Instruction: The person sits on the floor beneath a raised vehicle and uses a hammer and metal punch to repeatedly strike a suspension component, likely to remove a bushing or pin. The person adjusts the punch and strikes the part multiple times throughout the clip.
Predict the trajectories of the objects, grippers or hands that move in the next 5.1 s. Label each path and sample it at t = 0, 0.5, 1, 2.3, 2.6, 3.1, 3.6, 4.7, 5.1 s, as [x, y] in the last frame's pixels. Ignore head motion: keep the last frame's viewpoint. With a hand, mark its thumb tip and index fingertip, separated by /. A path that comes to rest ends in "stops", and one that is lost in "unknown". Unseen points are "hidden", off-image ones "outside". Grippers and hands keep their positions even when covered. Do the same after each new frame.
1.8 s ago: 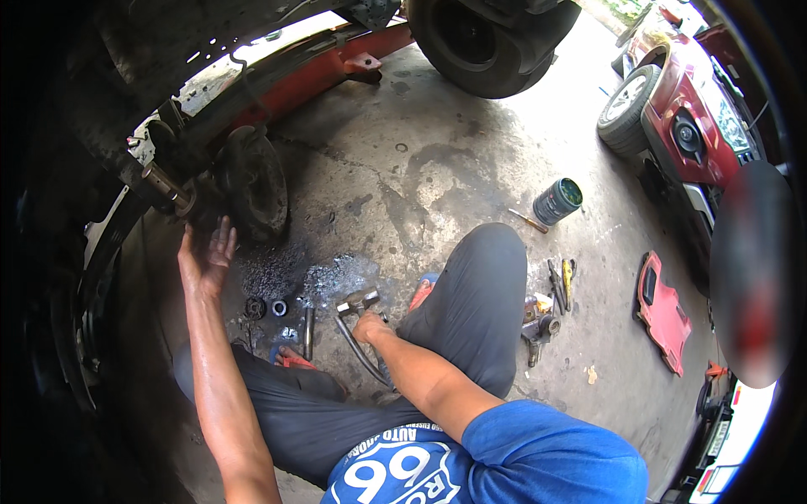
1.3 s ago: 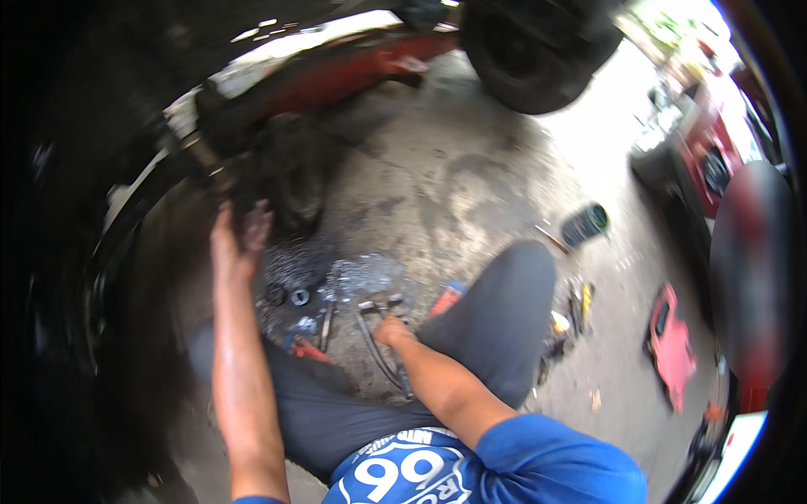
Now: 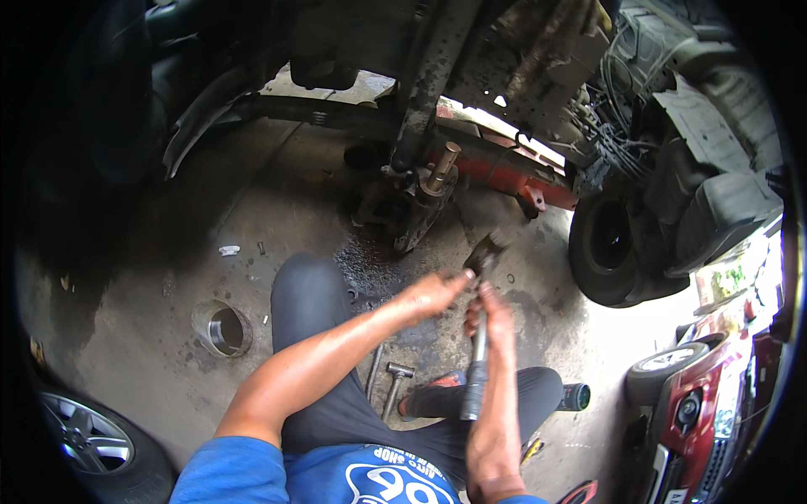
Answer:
large sledgehammer with metal handle: [480, 321] [541, 156] [488, 258] [626, 216] [514, 199] [671, 124] [502, 273] [380, 352] [370, 348]
left hand: [472, 276]/[451, 279] [443, 320]/[434, 298] [438, 257]/[431, 252] [411, 213]/[413, 212] [406, 209]/[413, 207] [410, 207]/[418, 206] [407, 202]/[412, 207] [354, 318]/[341, 314] [335, 343]/[328, 330]
right hand: [485, 284]/[474, 294] [544, 85]/[518, 112] [483, 235]/[472, 233] [646, 168]/[610, 176] [495, 130]/[496, 167] [686, 10]/[641, 22] [492, 244]/[499, 264] [381, 342]/[376, 344] [382, 336]/[371, 342]

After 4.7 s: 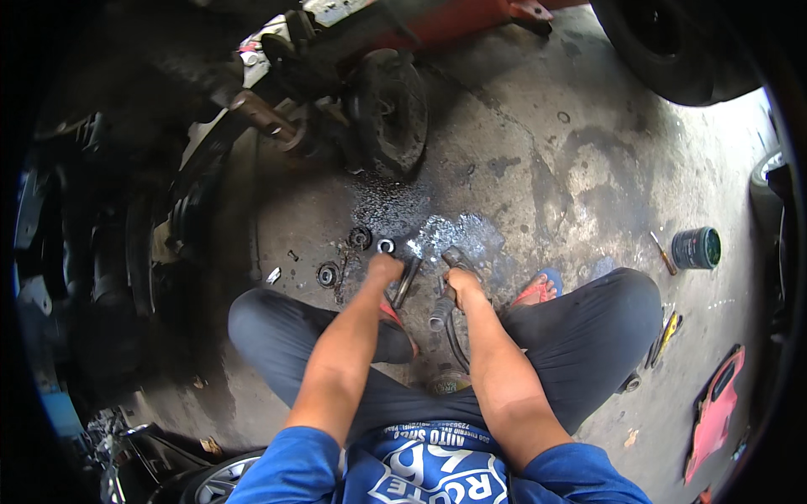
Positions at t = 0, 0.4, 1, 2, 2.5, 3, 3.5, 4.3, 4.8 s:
large sledgehammer with metal handle: [450, 283] [432, 290] [415, 289] [422, 282] [421, 283] [422, 288] [391, 278] [404, 277] [388, 292]
dark steel punch rod: [406, 282] [405, 279] [403, 241] [338, 182] [332, 177] [340, 178] [347, 177] stops
left hand: [402, 266]/[391, 268] [403, 297]/[394, 285] [411, 248]/[400, 239] [326, 159]/[317, 156] [316, 152]/[306, 152] [314, 147]/[312, 152] [340, 149]/[333, 159] [338, 147]/[333, 151] [344, 148]/[338, 150]
right hand: [446, 273]/[443, 277] [438, 270]/[433, 280] [431, 270]/[438, 284] [437, 263]/[430, 263] [439, 263]/[433, 262] [440, 262]/[433, 265] [376, 244]/[380, 245] [399, 248]/[401, 251] [366, 265]/[371, 268]

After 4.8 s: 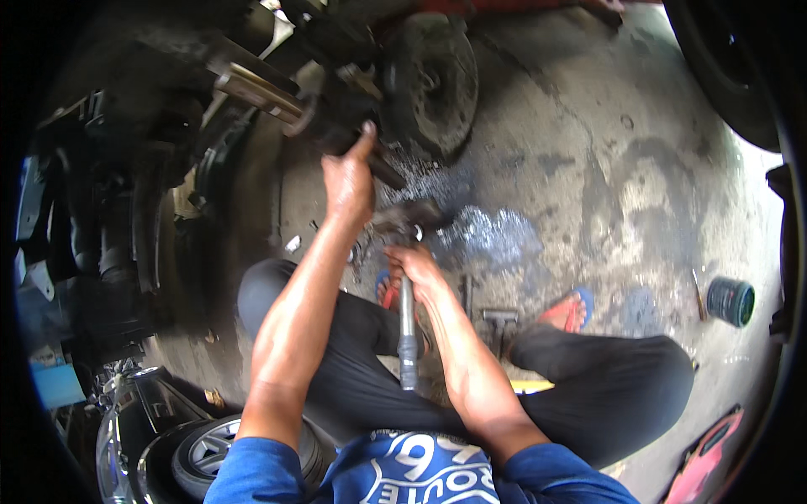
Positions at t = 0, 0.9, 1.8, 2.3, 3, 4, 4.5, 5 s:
large sledgehammer with metal handle: [407, 287] [440, 282] [432, 278] [440, 261] [497, 319] [491, 319] [494, 322] [502, 324]
dark steel punch rod: [377, 168] [376, 167] [377, 164] [383, 166] [389, 185] [380, 194] [367, 210] [395, 210]
left hand: [372, 126]/[365, 127] [369, 127]/[362, 127] [373, 126]/[361, 124] [376, 123]/[372, 126] [337, 131]/[352, 137] [317, 126]/[346, 127] [316, 128]/[343, 137] [341, 126]/[369, 144]
right hand: [388, 254]/[393, 259] [430, 239]/[432, 243] [422, 252]/[424, 255] [426, 239]/[431, 236] [483, 299]/[484, 305] [480, 309]/[486, 310] [478, 313]/[483, 313] [489, 312]/[488, 316]

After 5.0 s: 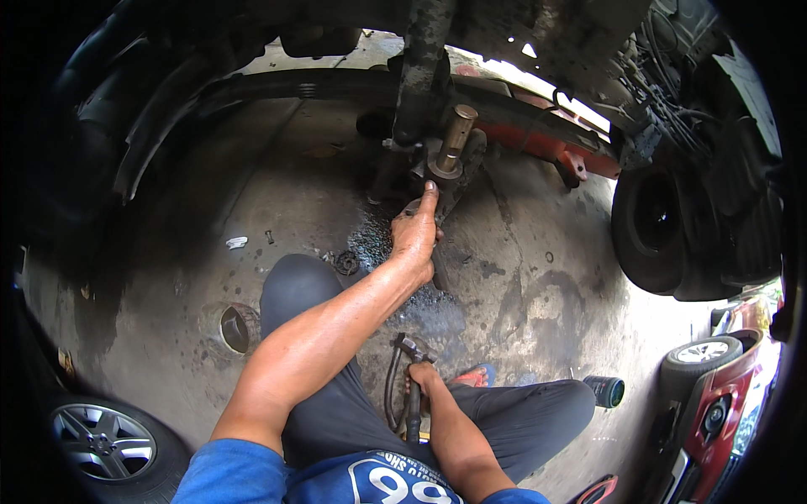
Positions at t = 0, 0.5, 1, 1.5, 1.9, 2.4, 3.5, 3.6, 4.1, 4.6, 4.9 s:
left hand: [434, 185]/[435, 207] [436, 184]/[441, 204] [437, 186]/[441, 210] [436, 184]/[436, 208] [428, 183]/[430, 204] [421, 181]/[421, 197] [428, 183]/[429, 204] stops

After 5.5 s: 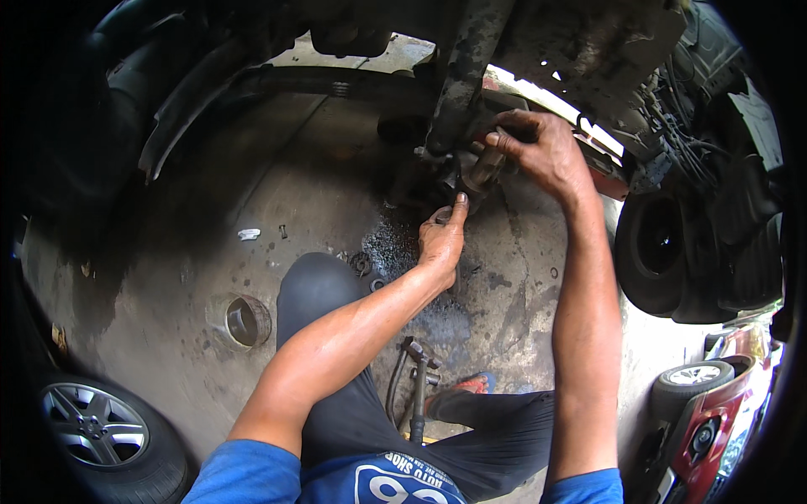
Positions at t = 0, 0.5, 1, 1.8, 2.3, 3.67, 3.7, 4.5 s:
dark steel punch rod: [451, 275] [454, 276] [456, 277] [457, 267] [453, 262] [420, 211] [421, 211] [432, 214]
left hand: [464, 196]/[465, 214] [466, 197]/[468, 217] [468, 199]/[464, 219] [463, 193]/[461, 215] [454, 192]/[451, 210] [415, 228]/[403, 192] [411, 226]/[399, 187] [444, 211]/[428, 198]
right hand: [489, 136]/[497, 120] [520, 140]/[501, 126] [520, 139]/[514, 129] [493, 298]/[494, 291] [435, 337]/[438, 332] [430, 220]/[409, 216] [432, 218]/[409, 212] [432, 217]/[423, 205]

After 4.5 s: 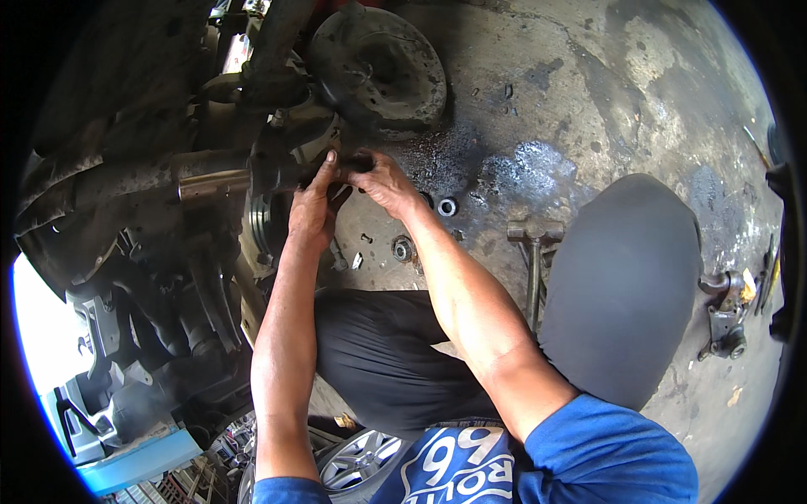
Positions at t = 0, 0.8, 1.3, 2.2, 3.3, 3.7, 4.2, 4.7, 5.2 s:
large sledgehammer with metal handle: [535, 268] [537, 283] [534, 287] [442, 243] [493, 245] [448, 253] [433, 249] [490, 251] [457, 252]
dark steel punch rod: [343, 165] [344, 165] [350, 162] [347, 169] [348, 172] [358, 174] stops
left hand: [332, 161]/[331, 157] [329, 142]/[325, 143] [331, 138]/[327, 137] [329, 144]/[324, 136] [338, 145]/[329, 141] [338, 147]/[333, 142] [334, 141]/[331, 138] [330, 141]/[325, 143] [332, 144]/[325, 148]
right hand: [335, 175]/[337, 164] [527, 218]/[558, 203] [518, 241]/[522, 255] [436, 201]/[439, 206] [490, 201]/[492, 205] [436, 218]/[440, 221] [423, 210]/[431, 214] [485, 214]/[485, 215] [446, 211]/[452, 216]

